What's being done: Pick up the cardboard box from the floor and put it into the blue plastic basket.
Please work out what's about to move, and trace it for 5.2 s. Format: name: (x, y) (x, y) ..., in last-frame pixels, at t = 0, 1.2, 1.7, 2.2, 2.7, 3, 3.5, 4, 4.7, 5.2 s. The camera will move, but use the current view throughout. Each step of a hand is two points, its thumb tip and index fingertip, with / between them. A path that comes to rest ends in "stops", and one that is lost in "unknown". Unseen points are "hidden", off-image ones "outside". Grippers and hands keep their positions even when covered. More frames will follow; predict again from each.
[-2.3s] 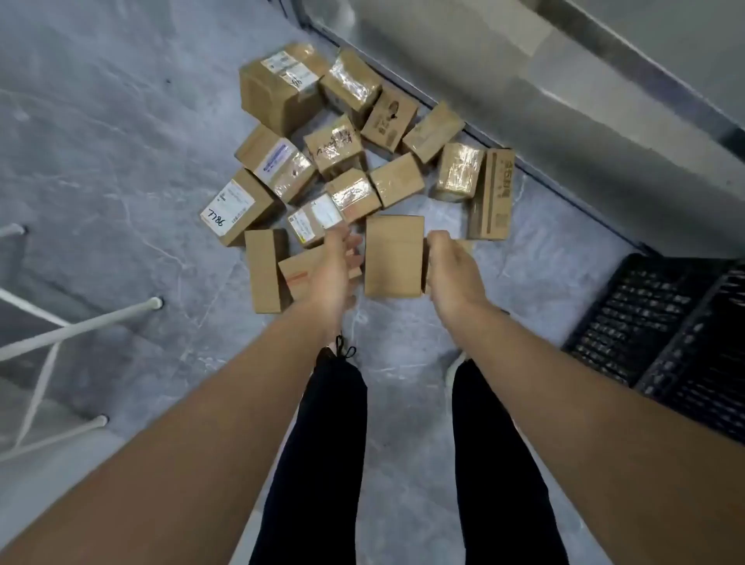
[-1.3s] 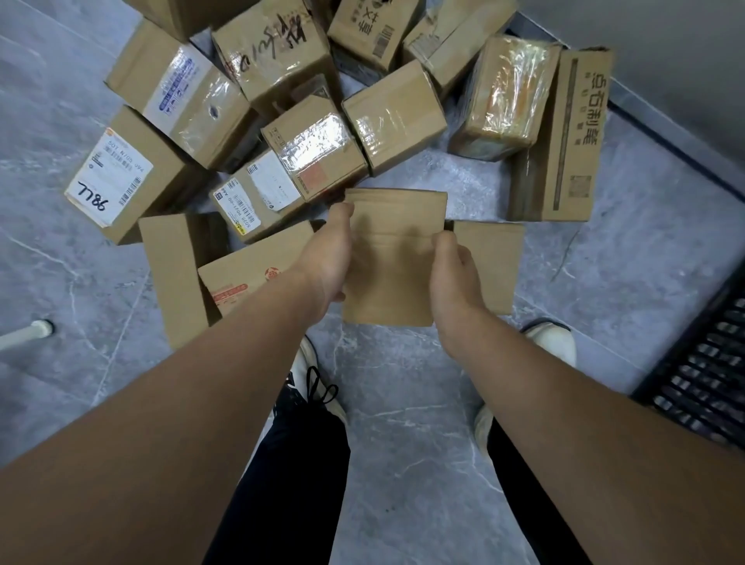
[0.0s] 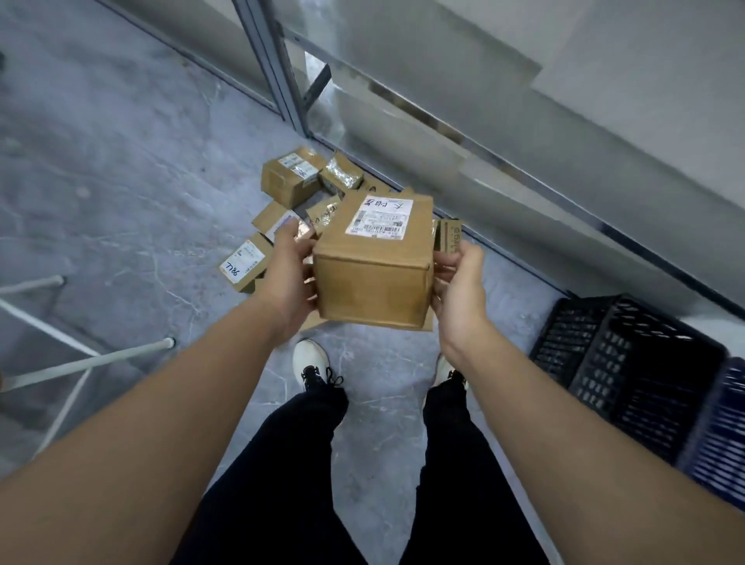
cardboard box with white shipping label: (375, 259) hidden hidden hidden hidden hidden hidden outside outside outside

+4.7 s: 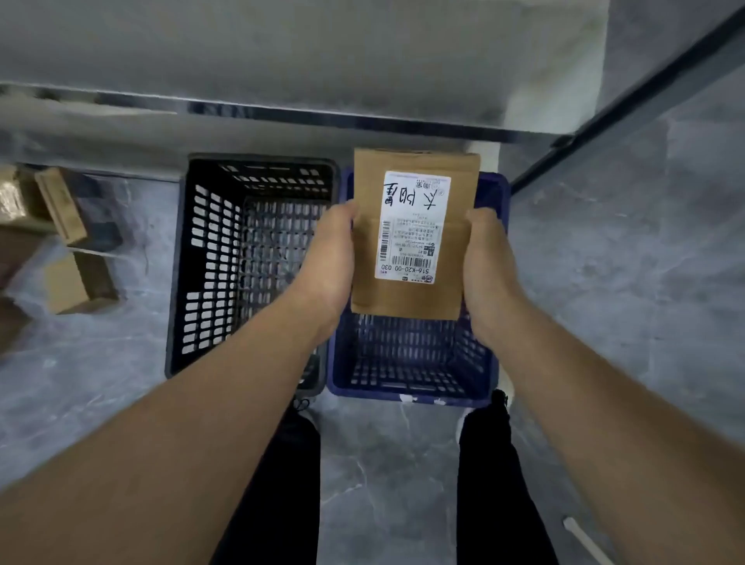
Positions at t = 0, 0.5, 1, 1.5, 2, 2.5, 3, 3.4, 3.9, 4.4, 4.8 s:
cardboard box with white shipping label: (412, 234) (392, 245) (393, 237) (389, 239) (385, 242) (385, 242) (385, 242) (385, 242) (385, 242) hidden hidden
left hand: (353, 215)/(387, 235) (362, 225)/(377, 238) (377, 220)/(370, 225) (374, 230)/(373, 230) (375, 218)/(397, 227) (118, 72)/(211, 74) unknown
right hand: (466, 211)/(441, 231) (425, 235)/(417, 242) (413, 227)/(402, 238) (409, 234)/(401, 242) (398, 214)/(381, 228) (320, 58)/(309, 91) unknown

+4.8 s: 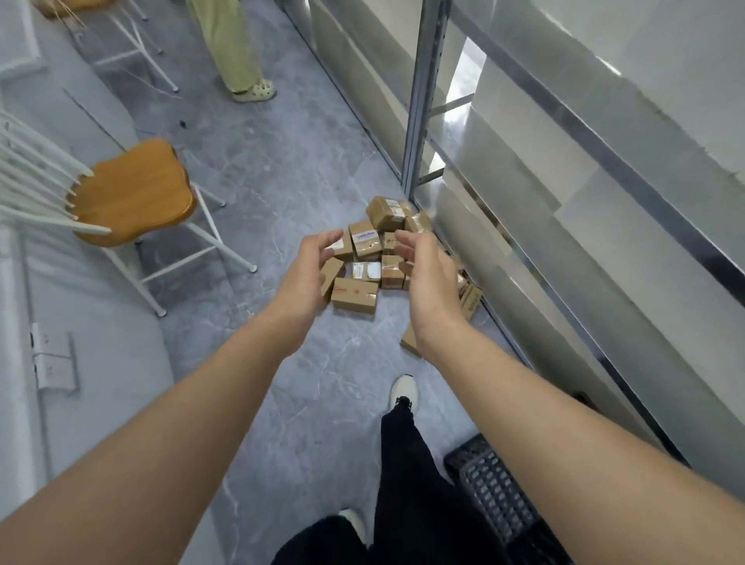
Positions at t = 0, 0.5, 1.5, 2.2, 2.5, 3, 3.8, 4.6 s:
cardboard box with red print and white label: (355, 296) (355, 296) (355, 297) (357, 302) (361, 290) (364, 274) (370, 187) outside
left hand: (327, 231)/(353, 232) (324, 177)/(332, 191) (336, 264)/(338, 273) (334, 267)/(341, 273) (335, 259)/(341, 263) (344, 233)/(351, 239) (332, 135)/(349, 138) outside
right hand: (413, 237)/(386, 243) (386, 197)/(371, 199) (372, 271)/(366, 281) (382, 285)/(369, 288) (380, 276)/(375, 287) (378, 268)/(372, 276) (385, 163)/(379, 174) outside

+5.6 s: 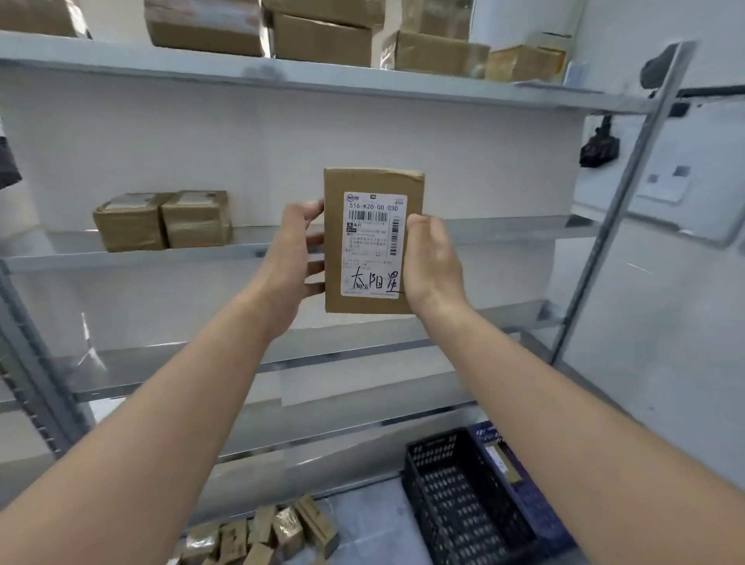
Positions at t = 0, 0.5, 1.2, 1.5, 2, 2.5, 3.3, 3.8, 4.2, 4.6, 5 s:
cardboard box with red print and white label: (372, 241) (607, 289) (667, 299) (622, 297) (601, 309) (588, 331) (549, 396) (538, 433) (530, 447) (524, 453) (523, 459)
left hand: (310, 200)/(343, 201) (569, 246)/(585, 250) (644, 274)/(660, 274) (605, 273)/(613, 274) (586, 293)/(596, 291) (576, 313)/(579, 314) (531, 381)/(543, 386) (520, 421)/(530, 428) (515, 431)/(524, 439) (514, 437)/(519, 445) (516, 443)/(517, 451)
right hand: (419, 213)/(402, 221) (662, 266)/(627, 273) (706, 288)/(688, 291) (654, 284)/(638, 288) (622, 296)/(611, 300) (604, 319)/(597, 318) (562, 382)/(554, 388) (547, 418)/(542, 425) (539, 436)/(536, 441) (530, 440)/(531, 448) (525, 443)/(524, 459)

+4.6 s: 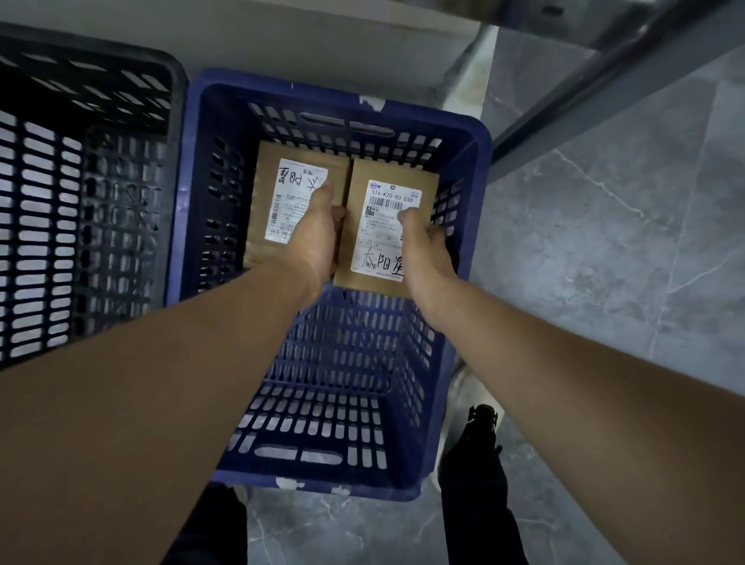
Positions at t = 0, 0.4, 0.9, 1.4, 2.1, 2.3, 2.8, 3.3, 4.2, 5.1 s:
cardboard box with red print and white label: (385, 227) (386, 232) (388, 229) (378, 246) (378, 246) (378, 246) (378, 246) hidden hidden hidden
left hand: (333, 183)/(359, 211) (350, 202)/(363, 215) (338, 208)/(353, 213) (219, 192)/(278, 202) unknown
right hand: (407, 215)/(415, 228) (394, 209)/(394, 232) (399, 209)/(399, 228) (345, 212)/(305, 238) unknown

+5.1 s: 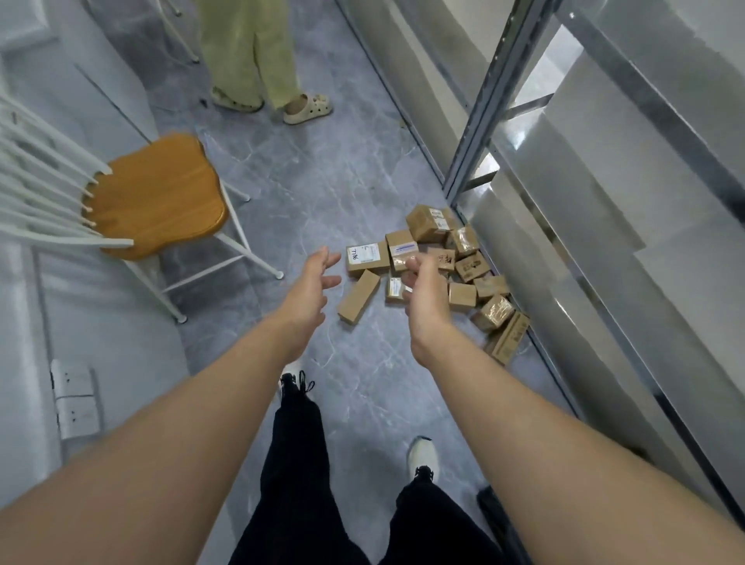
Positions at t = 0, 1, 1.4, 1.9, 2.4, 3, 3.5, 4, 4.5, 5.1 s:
long taped cardboard box with small barcode sticker: (359, 297) (359, 297) (364, 296) (370, 300) (367, 295) (375, 250) (379, 181) (420, 16) hidden hidden
left hand: (322, 247)/(341, 253) (328, 258)/(339, 270) (339, 282)/(350, 292) (343, 288)/(356, 299) (341, 277)/(352, 283) (346, 215)/(361, 229) (333, 124)/(356, 143) outside unknown
right hand: (419, 258)/(395, 259) (369, 275)/(361, 281) (365, 292)/(367, 296) (360, 296)/(377, 297) (373, 289)/(385, 286) (393, 243)/(387, 243) (422, 142)/(394, 158) outside unknown

